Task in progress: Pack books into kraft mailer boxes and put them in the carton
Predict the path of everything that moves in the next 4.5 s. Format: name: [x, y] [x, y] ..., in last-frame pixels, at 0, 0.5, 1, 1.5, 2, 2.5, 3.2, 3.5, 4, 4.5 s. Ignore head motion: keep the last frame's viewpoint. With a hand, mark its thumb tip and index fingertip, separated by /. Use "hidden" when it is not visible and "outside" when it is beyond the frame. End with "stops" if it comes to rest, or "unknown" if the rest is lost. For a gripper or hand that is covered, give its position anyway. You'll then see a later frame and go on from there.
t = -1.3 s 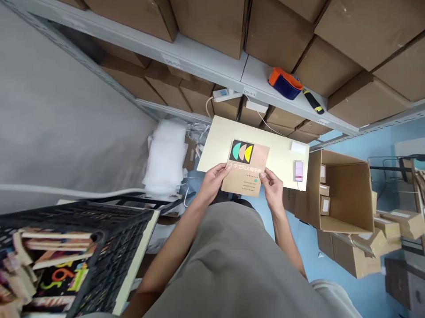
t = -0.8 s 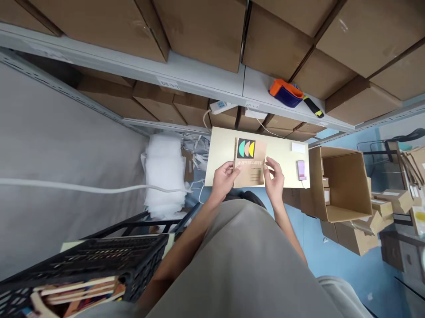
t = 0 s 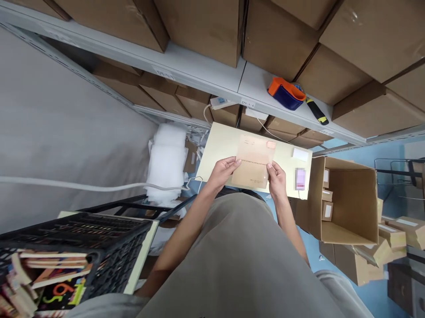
tan book with colorful semicircles: [253, 162] [271, 155] [263, 164] [246, 153] [240, 157] [235, 153] [251, 160] [255, 152] [251, 150] [250, 156]
left hand: [244, 161]/[246, 161] [275, 171]/[270, 164] [256, 161]/[254, 164] [247, 161]/[240, 157] [224, 152]/[226, 146] [228, 152]/[232, 151] [244, 158]/[244, 157] [245, 158]/[242, 155] [240, 149]/[238, 139] [240, 149]/[236, 153]
right hand: [267, 163]/[262, 159] [269, 167]/[265, 159] [277, 164]/[267, 162] [248, 162]/[252, 154] [247, 157]/[247, 154] [248, 160]/[255, 154] [262, 159]/[258, 158] [263, 160]/[263, 155] [266, 155]/[264, 148] [265, 156]/[264, 165]

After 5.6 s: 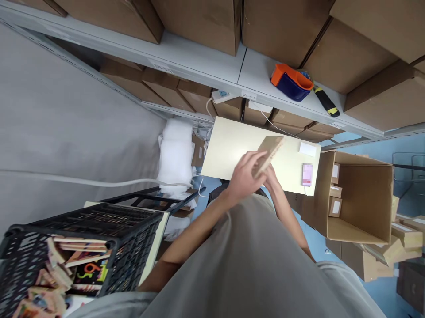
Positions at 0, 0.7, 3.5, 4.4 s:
tan book with colorful semicircles: [267, 155] [246, 161] [224, 139] [224, 139]
white foam wrap sheet: hidden hidden [173, 162] [164, 168]
right hand: [256, 157]/[253, 159] [240, 180]/[241, 180] [185, 159]/[187, 159] [168, 178]/[170, 179]

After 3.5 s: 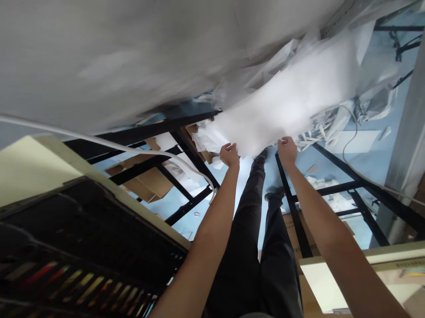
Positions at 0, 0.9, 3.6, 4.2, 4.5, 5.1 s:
white foam wrap sheet: [262, 119] [252, 125] [272, 144] [414, 306] outside [361, 293]
right hand: [279, 140]/[280, 139] [243, 151]/[243, 150] [289, 149]/[289, 159] outside/[421, 299] outside [358, 304]/[354, 297]

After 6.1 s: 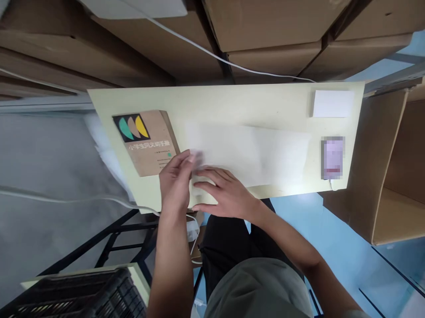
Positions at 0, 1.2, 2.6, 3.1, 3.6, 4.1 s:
tan book with colorful semicircles: [147, 142] [147, 142] [229, 145] [227, 145] [227, 144] [224, 147]
white foam wrap sheet: [247, 155] [237, 140] [247, 145] [247, 145] [249, 143] [257, 141]
left hand: [194, 154]/[192, 151] [216, 161]/[222, 153] [208, 153]/[213, 154] [197, 157]/[189, 154] [203, 156]/[196, 152] [200, 152]/[200, 151]
right hand: [193, 203]/[192, 189] [233, 158]/[247, 135] [235, 149]/[244, 150] [240, 146]/[245, 151] stops

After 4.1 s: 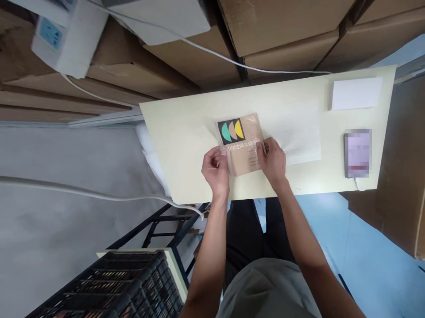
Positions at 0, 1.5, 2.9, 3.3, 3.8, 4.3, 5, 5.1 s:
tan book with colorful semicircles: [242, 144] [285, 137] [275, 136] [260, 133] [217, 145] [174, 132] [181, 125] [158, 134]
white foam wrap sheet: [272, 134] [305, 133] [283, 134] [261, 131] [215, 144] [171, 132] [179, 126] [156, 135]
left hand: [221, 149]/[221, 148] [298, 85]/[283, 107] [293, 126]/[287, 132] [260, 129]/[257, 127] [194, 149]/[198, 141] [141, 138]/[148, 132] [157, 138]/[153, 130] [130, 169]/[122, 159]
right hand: [258, 142]/[261, 150] [292, 166]/[289, 163] [300, 150]/[298, 147] [264, 157]/[265, 142] [230, 152]/[238, 136] [181, 138]/[191, 118] [189, 132]/[198, 111] [173, 145]/[187, 122]

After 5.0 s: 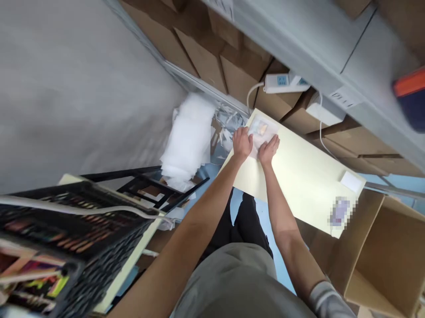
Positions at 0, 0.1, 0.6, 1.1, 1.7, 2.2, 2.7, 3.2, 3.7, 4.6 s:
kraft mailer box with white labels: hidden hidden outside outside outside outside outside [270, 240] [298, 203] [299, 191]
left hand: [250, 134]/[250, 128] [237, 142]/[236, 134] outside outside outside outside outside [222, 273]/[219, 245] [274, 186]/[267, 176] [276, 176]/[281, 168]
right hand: [266, 142]/[275, 135] [264, 146]/[274, 139] [142, 292]/[144, 263] outside outside unknown

